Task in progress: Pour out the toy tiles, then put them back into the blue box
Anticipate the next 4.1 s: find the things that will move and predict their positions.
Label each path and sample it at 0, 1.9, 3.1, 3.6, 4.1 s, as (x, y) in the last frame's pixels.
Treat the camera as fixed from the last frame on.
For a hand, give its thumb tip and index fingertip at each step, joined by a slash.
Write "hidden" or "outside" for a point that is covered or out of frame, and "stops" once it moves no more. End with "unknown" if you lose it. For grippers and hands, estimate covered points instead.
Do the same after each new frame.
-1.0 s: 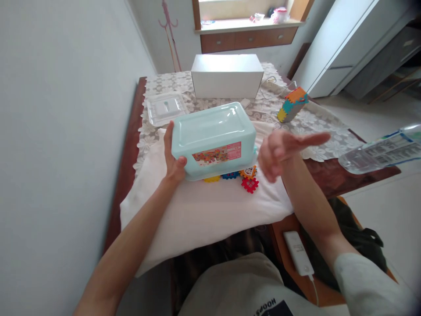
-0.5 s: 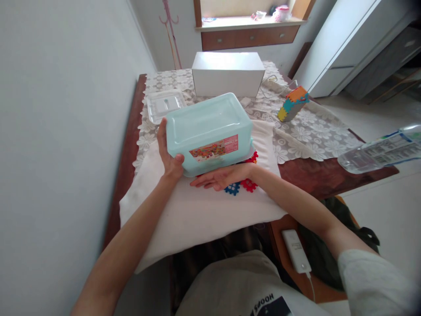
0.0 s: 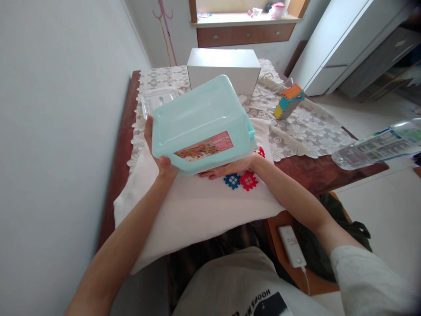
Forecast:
light blue plastic box: hidden (184, 113) (154, 103) (207, 123) (220, 207)
pile of colorful toy tiles: (242, 178) (207, 141) stops
right hand: (215, 177)/(196, 173) (211, 176)/(188, 176) (226, 134)/(195, 148) (248, 110)/(233, 117) (241, 123)/(236, 148)

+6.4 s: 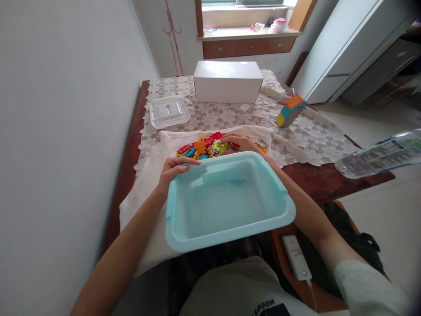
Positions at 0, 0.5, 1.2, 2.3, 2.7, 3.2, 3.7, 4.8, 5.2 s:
light blue plastic box: (228, 200) (223, 207) (222, 202) (224, 206) stops
green square tile: hidden (223, 173) (196, 194) stops
orange window tile: hidden (239, 172) (231, 189) stops
teal square tile: hidden hidden (235, 142) (241, 128) (219, 203) stops
red window tile: hidden hidden hidden (237, 135) (206, 211) stops
right hand: (222, 153)/(219, 147) (252, 164)/(231, 162) (226, 145)/(224, 144) (241, 131)/(241, 120) (228, 145)/(222, 139) (226, 144)/(229, 139) (227, 154)/(221, 151) (230, 144)/(227, 140) (227, 150)/(222, 146)

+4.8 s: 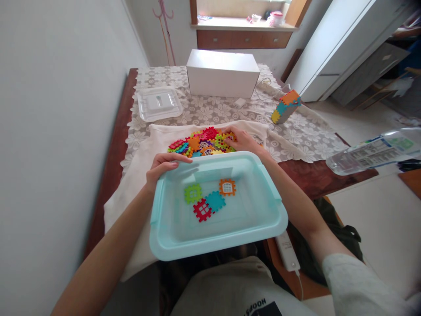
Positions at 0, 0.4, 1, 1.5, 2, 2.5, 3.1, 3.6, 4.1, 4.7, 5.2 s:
yellow and green window tiles: (224, 140) (224, 144) (234, 152) (202, 189) stops
red and green window tiles: hidden hidden hidden hidden hidden (241, 139) (239, 134) (233, 186) stops
red triangle tile: hidden hidden hidden hidden hidden hidden hidden hidden hidden (227, 134) (223, 153)
right hand: (225, 140)/(222, 136) (222, 146)/(217, 142) (243, 139)/(235, 135) (226, 140)/(226, 137) (230, 140)/(233, 134) (241, 135)/(243, 136) (238, 133)/(239, 128) (230, 135)/(225, 140) (227, 141)/(228, 136) (229, 135)/(228, 136) (239, 140)/(228, 149)

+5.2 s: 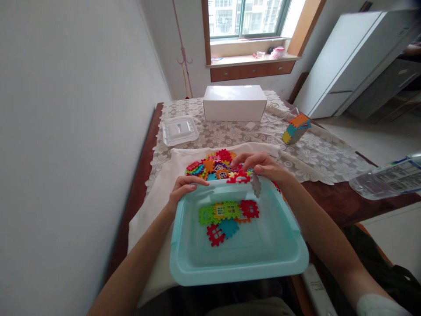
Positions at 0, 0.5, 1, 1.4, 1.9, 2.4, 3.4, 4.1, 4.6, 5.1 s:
red triangle tile: (238, 176) (232, 208) stops
gray square tile: (256, 184) (249, 209) (249, 209) (249, 209) (249, 209) (249, 209) hidden hidden hidden hidden
red and orange window tiles: hidden hidden (234, 163) (231, 169) (234, 167) (262, 165) (243, 206) stops
purple and gray window tiles: hidden hidden hidden hidden hidden hidden (240, 160) (250, 149) (242, 240) (242, 240)
right hand: (252, 164)/(242, 172) (235, 168)/(235, 166) (229, 168)/(224, 160) (225, 177)/(222, 170) (227, 175)/(232, 170) (258, 163)/(259, 159) (235, 162)/(235, 157) (249, 149)/(252, 144) (234, 160)/(237, 158) (239, 163)/(241, 158)

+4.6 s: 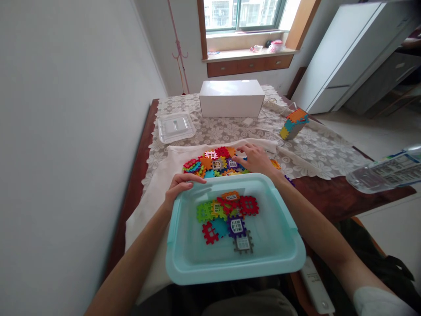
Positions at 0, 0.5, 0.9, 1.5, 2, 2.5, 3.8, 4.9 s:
purple window tile: (232, 163) (235, 161) (242, 148) (241, 222) stops
blue window tile: hidden hidden (254, 159) (245, 204) stops
red window tile: hidden hidden hidden hidden (232, 157) (238, 160) (250, 155) (228, 205)
gray window tile: (218, 164) (218, 164) (218, 164) (218, 164) (218, 164) (218, 164) (253, 144) (258, 224)
right hand: (231, 157)/(234, 155) (237, 160)/(239, 155) (246, 154)/(245, 142) (230, 169)/(226, 153) (235, 166)/(226, 154) (234, 165)/(229, 159) (246, 152)/(250, 145) (243, 169)/(234, 153)

